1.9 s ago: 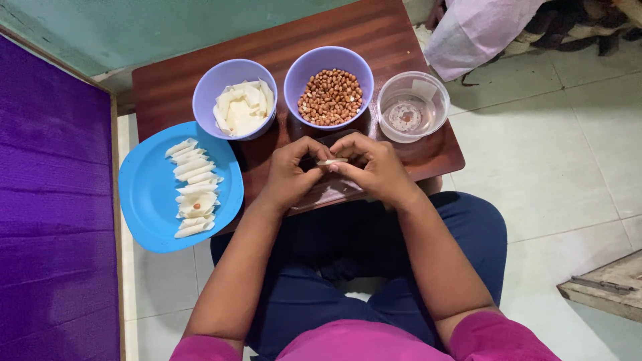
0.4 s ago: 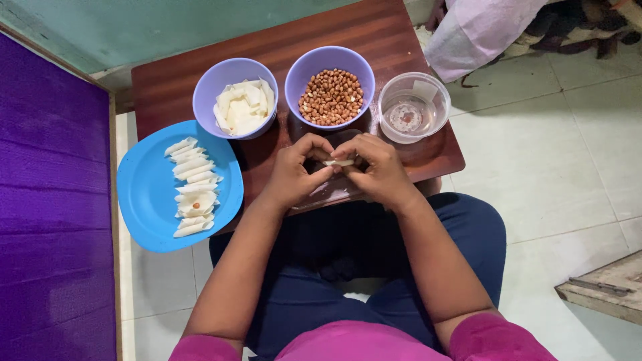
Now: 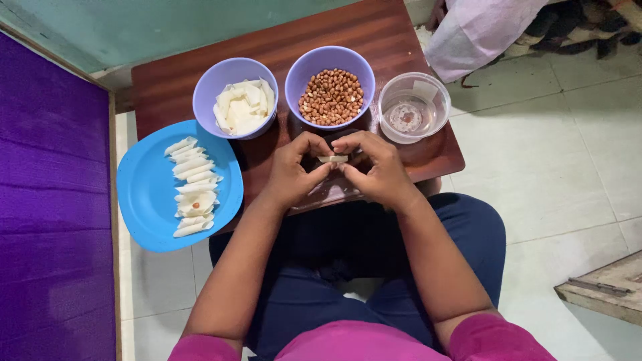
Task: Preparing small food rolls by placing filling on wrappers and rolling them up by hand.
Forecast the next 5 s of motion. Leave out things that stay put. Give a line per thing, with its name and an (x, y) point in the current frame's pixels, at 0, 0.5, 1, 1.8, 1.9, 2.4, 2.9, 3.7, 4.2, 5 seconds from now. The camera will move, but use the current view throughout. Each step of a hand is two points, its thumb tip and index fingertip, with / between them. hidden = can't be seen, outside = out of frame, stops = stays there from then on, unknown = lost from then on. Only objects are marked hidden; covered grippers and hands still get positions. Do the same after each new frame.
left hand: (333, 166)/(330, 153) (333, 168)/(332, 155) (329, 166)/(331, 154) (334, 161)/(331, 146) (333, 159)/(330, 145) (332, 161)/(330, 153) (335, 162)/(333, 148) (330, 151)/(332, 145) stops

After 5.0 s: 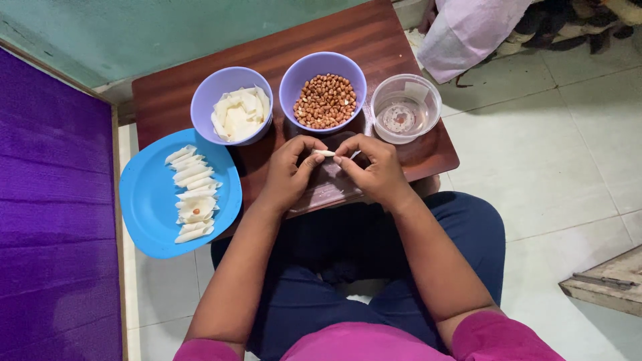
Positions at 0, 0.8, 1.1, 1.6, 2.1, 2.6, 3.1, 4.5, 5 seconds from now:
right hand: (336, 158)/(338, 155) (337, 160)/(340, 152) (339, 161)/(340, 160) (336, 163)/(340, 156) (331, 167)/(333, 159) (342, 162)/(344, 166) (340, 163)/(340, 163) (335, 163)/(333, 152) (334, 162)/(333, 154)

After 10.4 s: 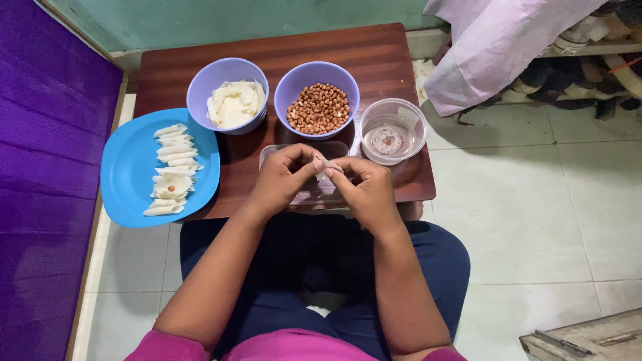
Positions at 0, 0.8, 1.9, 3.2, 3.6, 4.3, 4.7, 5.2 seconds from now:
small white rolled wrapper: (326, 164) (325, 167) (323, 171) (328, 157) (328, 161) (327, 168) (339, 161) (345, 165)
left hand: (325, 163)/(325, 159) (328, 175)/(322, 165) (325, 175)/(318, 170) (327, 160)/(329, 155) (332, 166)/(326, 160) (329, 173)/(322, 171) (337, 173)/(330, 161) (344, 176)/(331, 158)
right hand: (327, 171)/(325, 169) (331, 172)/(324, 170) (318, 173)/(318, 168) (335, 166)/(333, 161) (337, 168)/(331, 164) (323, 176)/(323, 169) (336, 162)/(333, 160) (348, 165)/(340, 154)

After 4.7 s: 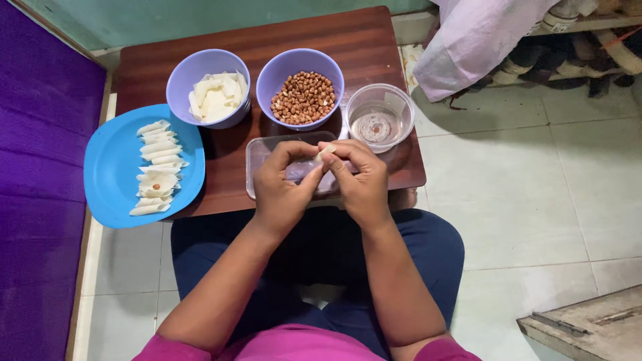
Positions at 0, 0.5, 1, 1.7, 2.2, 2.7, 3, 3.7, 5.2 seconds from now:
small white rolled wrapper: (326, 151) (332, 155) (331, 155) (324, 165) (318, 167) (320, 166) (320, 166) (321, 168) (325, 163)
left hand: (325, 164)/(317, 152) (332, 167)/(317, 149) (323, 155)/(319, 151) (323, 168)/(301, 159) (330, 172)/(306, 167) (327, 172)/(304, 168) (326, 171)/(305, 168) (327, 174)/(308, 170) (331, 173)/(324, 157)
right hand: (322, 152)/(320, 151) (335, 156)/(326, 145) (329, 159)/(323, 147) (321, 172)/(321, 155) (329, 170)/(327, 157) (328, 171)/(326, 159) (327, 169)/(326, 161) (328, 170)/(328, 164) (332, 165)/(335, 161)

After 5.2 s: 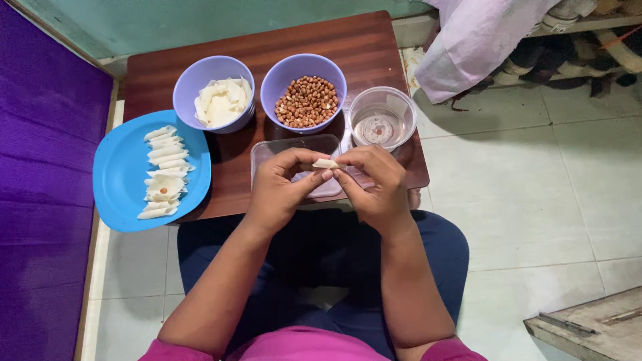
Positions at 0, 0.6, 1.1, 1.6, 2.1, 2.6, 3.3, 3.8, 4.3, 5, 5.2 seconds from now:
small white rolled wrapper: (326, 164) (328, 171) (324, 174) (314, 176) (290, 193) (289, 200) (293, 203) (295, 202) (286, 188) (179, 200) (159, 200)
left hand: (332, 174)/(325, 159) (330, 172)/(332, 163) (326, 173)/(328, 167) (307, 179)/(315, 170) (290, 198)/(289, 185) (287, 203)/(288, 192) (290, 204)/(293, 198) (288, 205)/(291, 197) (272, 205)/(271, 185) (133, 213)/(125, 194) (124, 216)/(114, 199)
right hand: (333, 166)/(336, 163) (331, 169)/(335, 168) (327, 169)/(328, 173) (308, 181)/(314, 158) (290, 195)/(290, 193) (291, 202)/(289, 198) (292, 204)/(293, 201) (296, 204)/(295, 201) (289, 193)/(289, 186) (186, 205)/(182, 196) (164, 205)/(160, 197)

